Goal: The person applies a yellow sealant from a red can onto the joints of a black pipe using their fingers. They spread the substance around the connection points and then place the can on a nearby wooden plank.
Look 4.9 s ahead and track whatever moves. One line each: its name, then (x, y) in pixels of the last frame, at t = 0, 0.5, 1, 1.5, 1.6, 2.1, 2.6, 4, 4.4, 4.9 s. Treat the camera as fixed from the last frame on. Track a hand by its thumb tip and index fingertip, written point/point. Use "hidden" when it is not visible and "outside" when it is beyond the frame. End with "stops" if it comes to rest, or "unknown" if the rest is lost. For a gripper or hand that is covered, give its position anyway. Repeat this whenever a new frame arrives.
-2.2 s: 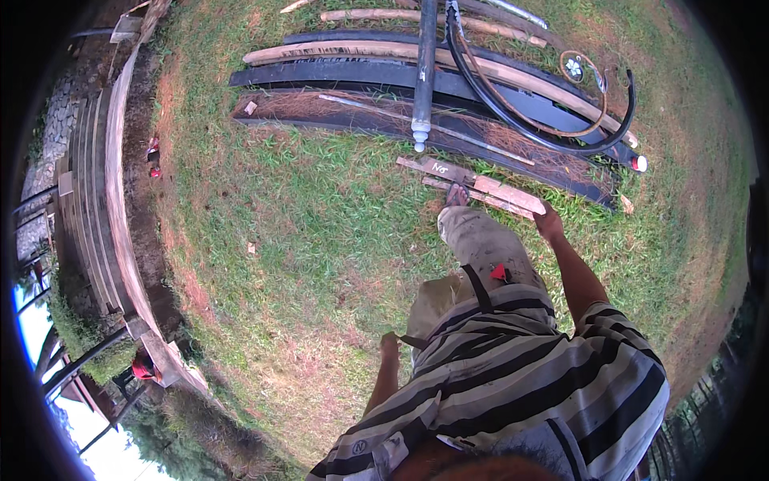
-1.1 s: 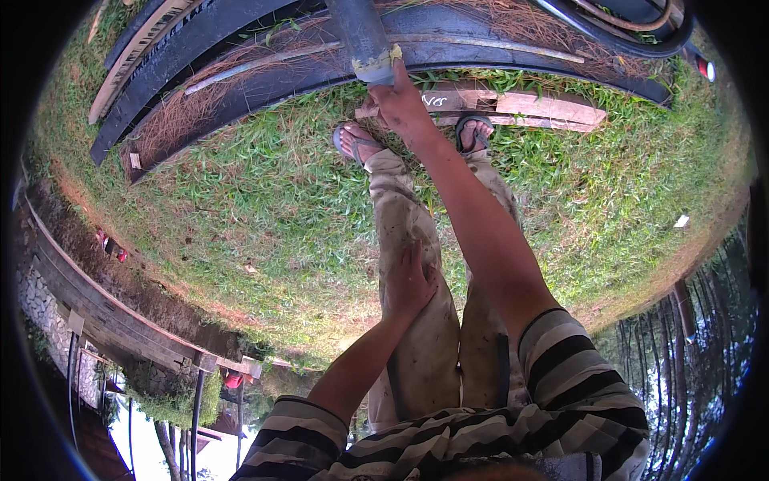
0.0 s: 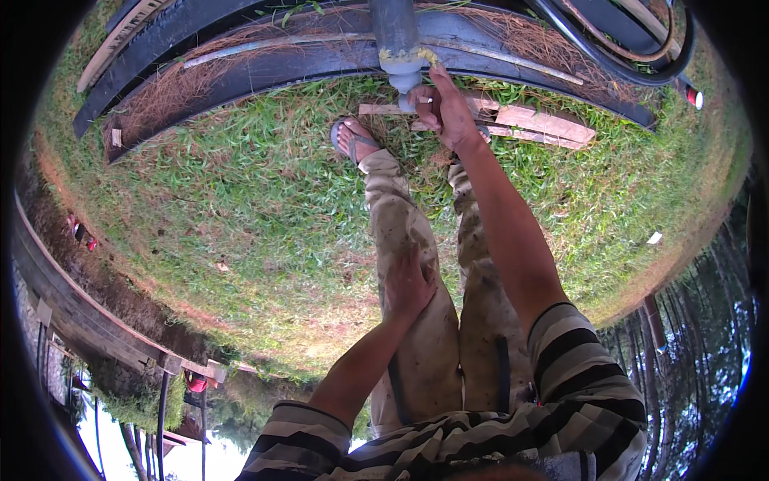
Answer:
lump of yellow sealant putty: (430, 58) (426, 56) (388, 61) (422, 54) (418, 52) (435, 51) (405, 56) (400, 62) (407, 55) (410, 43)
right hand: (432, 69)/(420, 67) (415, 79)/(424, 68) (379, 94)/(402, 70) (406, 104)/(429, 61) (402, 107)/(419, 62) (405, 80)/(441, 62) (401, 105)/(420, 68) (416, 93)/(409, 57) (439, 87)/(420, 53) (422, 96)/(430, 48)

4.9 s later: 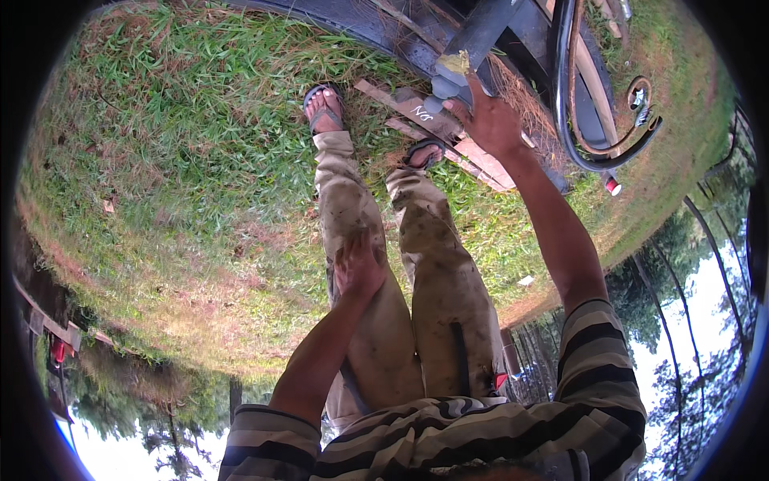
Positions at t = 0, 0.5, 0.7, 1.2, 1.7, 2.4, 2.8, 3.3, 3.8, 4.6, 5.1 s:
lump of yellow sealant putty: (464, 61) (468, 77) (453, 66) (464, 74) (431, 54) (451, 61) (444, 58) (481, 86) (463, 71) (466, 76) (461, 86)
left hand: (377, 252)/(366, 228) (374, 251)/(363, 230) (372, 252)/(363, 229) (371, 252)/(362, 229) (373, 252)/(363, 229) (379, 251)/(368, 226) (377, 253)/(364, 228) (366, 256)/(358, 231) (358, 255)/(357, 230) (343, 243)/(339, 220) outside
right hand: (448, 105)/(472, 73) (431, 104)/(468, 86) (424, 103)/(456, 76) (433, 101)/(462, 80) (424, 82)/(438, 61) (450, 77)/(457, 53) (458, 92)/(455, 62) (469, 99)/(475, 94) (433, 90)/(450, 75) (454, 99)/(460, 81) (474, 99)/(447, 89)

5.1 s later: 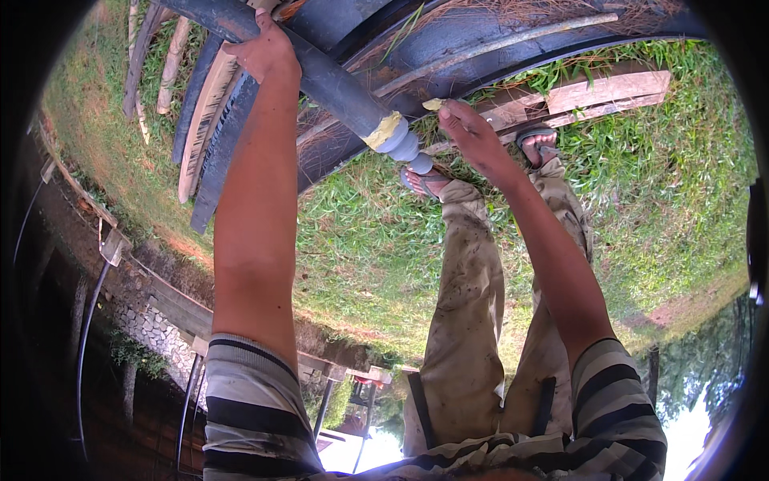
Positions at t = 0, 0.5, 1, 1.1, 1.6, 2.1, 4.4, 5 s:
lump of yellow sealant putty: (433, 105) (399, 114) (404, 109) (399, 115) (401, 110) (409, 108) (387, 128) (633, 274)
left hand: (268, 13)/(223, 52) (270, 14)/(229, 55) (267, 15)/(229, 57) (270, 15)/(231, 56) (272, 16)/(231, 54) (272, 16)/(238, 54) (271, 13)/(240, 47) (337, 114)/(298, 96)
right hand: (442, 111)/(442, 108) (410, 111)/(401, 119) (402, 133)/(405, 121) (399, 139)/(406, 124) (413, 103)/(409, 108) (410, 131)/(411, 122) (380, 171)/(390, 138) (611, 276)/(630, 261)

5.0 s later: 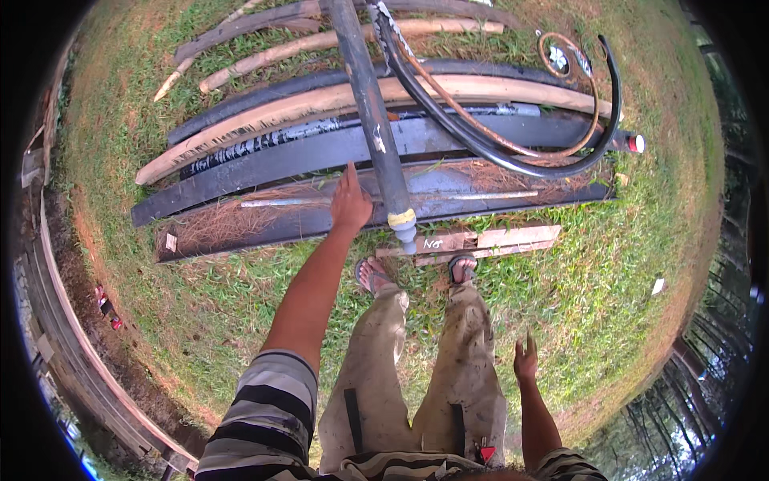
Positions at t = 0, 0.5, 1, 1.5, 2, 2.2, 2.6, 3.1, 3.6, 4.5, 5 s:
left hand: (365, 195)/(347, 168) (331, 388)/(330, 387) (392, 384)/(383, 363) (363, 388)/(352, 371) (361, 374)/(352, 359) (352, 374)/(344, 362) (339, 370)/(331, 360) (331, 364)/(323, 358) (332, 382)/(323, 377) (328, 375)/(322, 372) (329, 370)/(323, 367)
right hand: (513, 342)/(525, 335) (494, 353)/(506, 340) (526, 353)/(537, 338) (533, 365)/(534, 360) (527, 369)/(536, 359) (511, 381)/(514, 374) (509, 383)/(522, 370) (500, 395)/(515, 382) (503, 388)/(520, 374) (496, 395)/(510, 383) (497, 397)/(513, 383)

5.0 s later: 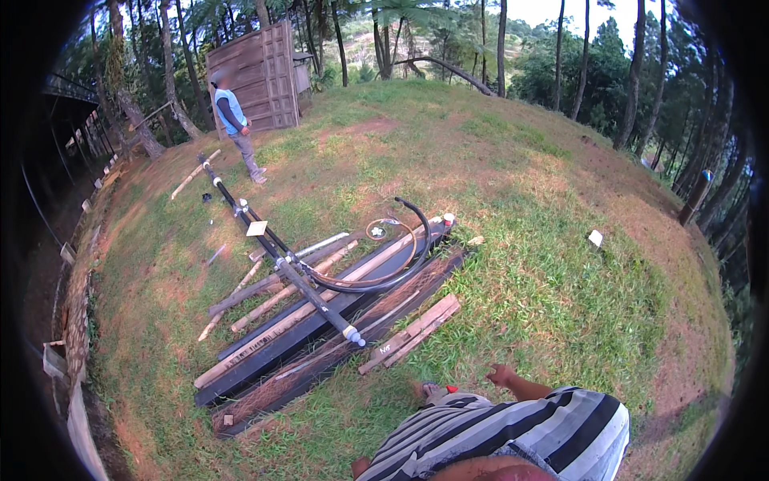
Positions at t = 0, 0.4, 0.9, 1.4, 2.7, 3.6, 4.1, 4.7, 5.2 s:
right hand: (484, 375)/(492, 364) (487, 376)/(495, 367) (491, 377)/(497, 363) (489, 378)/(496, 368) (494, 377)/(498, 364) (519, 394)/(528, 388) (542, 394)/(545, 397) (566, 306)/(572, 311) (560, 254)/(563, 259)

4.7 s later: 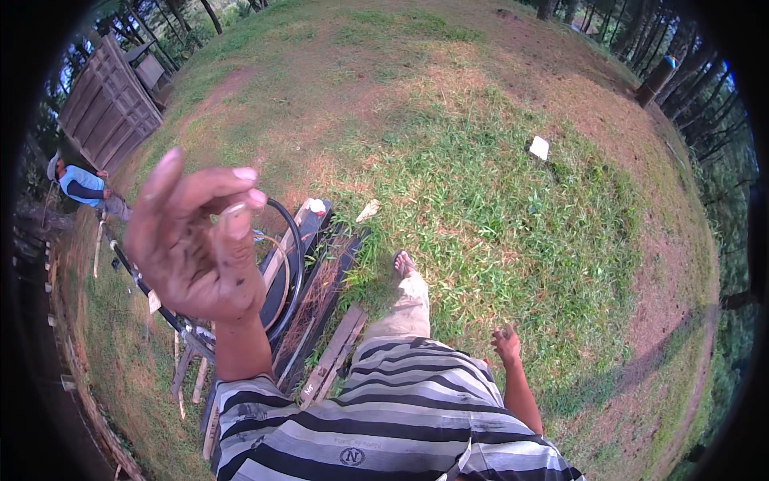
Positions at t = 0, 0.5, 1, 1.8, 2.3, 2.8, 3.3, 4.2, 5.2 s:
left hand: (236, 205)/(164, 156) (334, 208)/(334, 214) (316, 139)/(316, 145) (251, 113)/(249, 118) (233, 148)/(235, 157) (216, 155)/(220, 159) (156, 210)/(158, 213) (130, 249)/(133, 258) (140, 262)/(143, 268)
right hand: (494, 330)/(505, 323) (478, 223)/(485, 223) (414, 100)/(419, 102) (298, 87)/(300, 87) (256, 91)/(259, 91) (194, 131)/(193, 130) (165, 152)/(167, 149) (128, 237)/(129, 237) (136, 286)/(142, 284)

